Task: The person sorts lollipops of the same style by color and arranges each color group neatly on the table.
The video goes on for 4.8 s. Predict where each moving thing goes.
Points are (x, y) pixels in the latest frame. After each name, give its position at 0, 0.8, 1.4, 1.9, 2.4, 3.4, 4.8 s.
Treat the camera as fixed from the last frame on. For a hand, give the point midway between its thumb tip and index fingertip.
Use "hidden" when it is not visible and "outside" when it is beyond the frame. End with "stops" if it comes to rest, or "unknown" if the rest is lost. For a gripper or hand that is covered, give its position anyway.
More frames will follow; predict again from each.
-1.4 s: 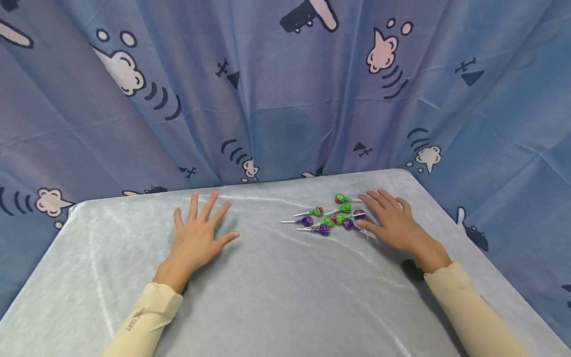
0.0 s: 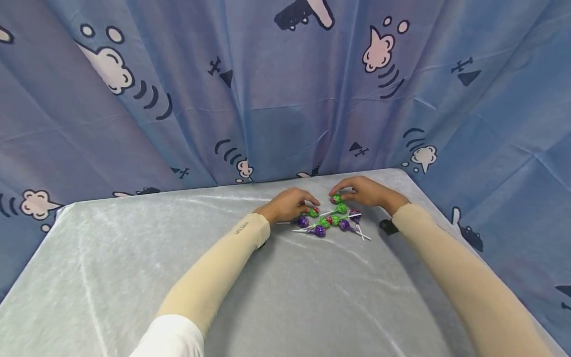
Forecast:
green lollipop: (313, 212) (312, 211) (298, 206) (268, 215) (246, 232) (238, 242) (228, 247)
left hand: (325, 207) (325, 212) (310, 205) (282, 213) (259, 228) (251, 239) (240, 242)

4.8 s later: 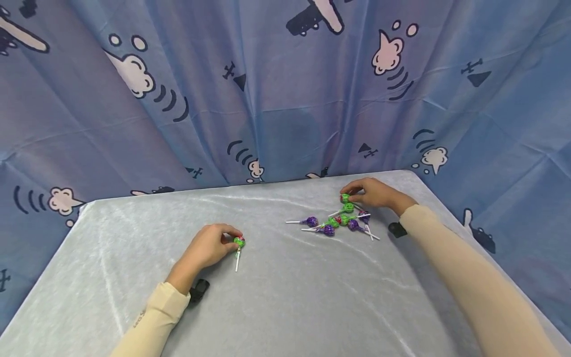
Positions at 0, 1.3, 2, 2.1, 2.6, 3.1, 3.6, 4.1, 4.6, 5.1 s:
green lollipop: (345, 198) (345, 201) (351, 187) (352, 187) (345, 189) (323, 201) (311, 211) (293, 216) (276, 221) (266, 234)
right hand: (353, 196) (352, 199) (358, 187) (359, 186) (352, 188) (330, 200) (318, 210) (301, 215) (283, 221) (274, 233)

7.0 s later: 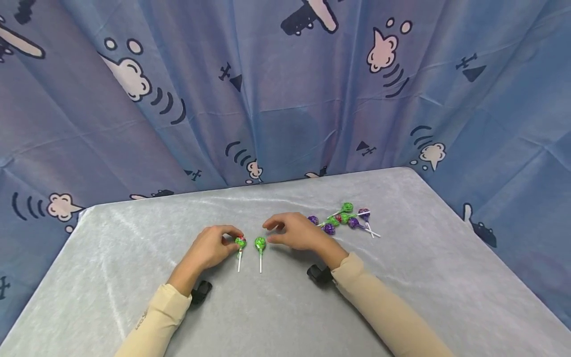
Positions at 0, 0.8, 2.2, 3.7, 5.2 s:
green lollipop: (347, 207) (347, 207) (344, 205) (343, 201) (346, 193)
right hand: (276, 232) (349, 194) (352, 203) (352, 200) (353, 191)

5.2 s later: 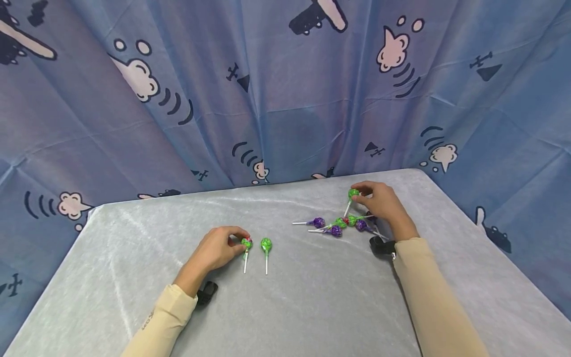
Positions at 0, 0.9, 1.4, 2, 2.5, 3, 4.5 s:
green lollipop: (353, 194) (347, 195) (337, 198) (324, 204) (314, 212) (303, 221) (284, 244)
right hand: (361, 193) (356, 193) (346, 196) (333, 203) (322, 211) (311, 221) (292, 244)

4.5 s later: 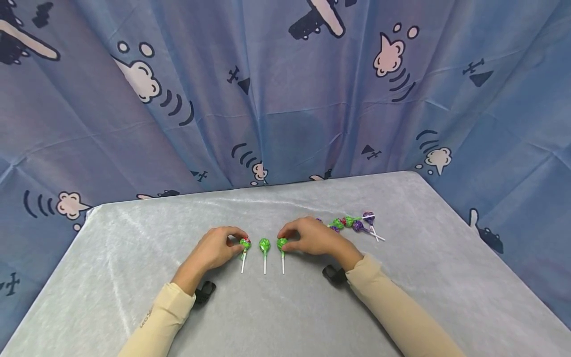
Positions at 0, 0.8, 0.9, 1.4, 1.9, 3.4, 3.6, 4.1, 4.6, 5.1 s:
green lollipop: (349, 221) (349, 221) (349, 221) (349, 221) (347, 220) (348, 214) (349, 213) (348, 214) (351, 209) (354, 204)
right hand: (290, 244) (293, 240) (297, 234) (338, 208) (355, 217) (355, 211) (355, 212) (355, 212) (359, 207) (361, 203)

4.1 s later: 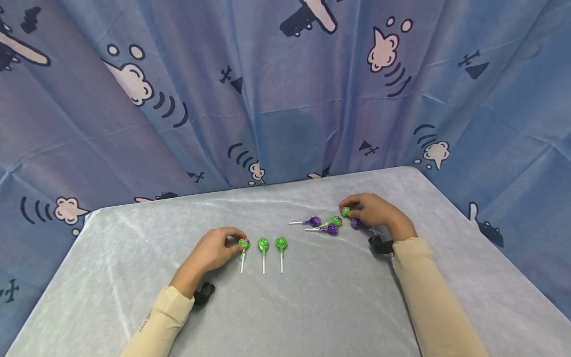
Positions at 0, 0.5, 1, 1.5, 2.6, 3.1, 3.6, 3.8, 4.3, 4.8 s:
green lollipop: (346, 211) (349, 206) (352, 202) (344, 201) (325, 213) (314, 223) (306, 232) (303, 235) (299, 241) (300, 242)
right hand: (353, 209) (356, 204) (359, 200) (352, 199) (333, 212) (321, 223) (313, 231) (311, 235) (308, 242) (308, 242)

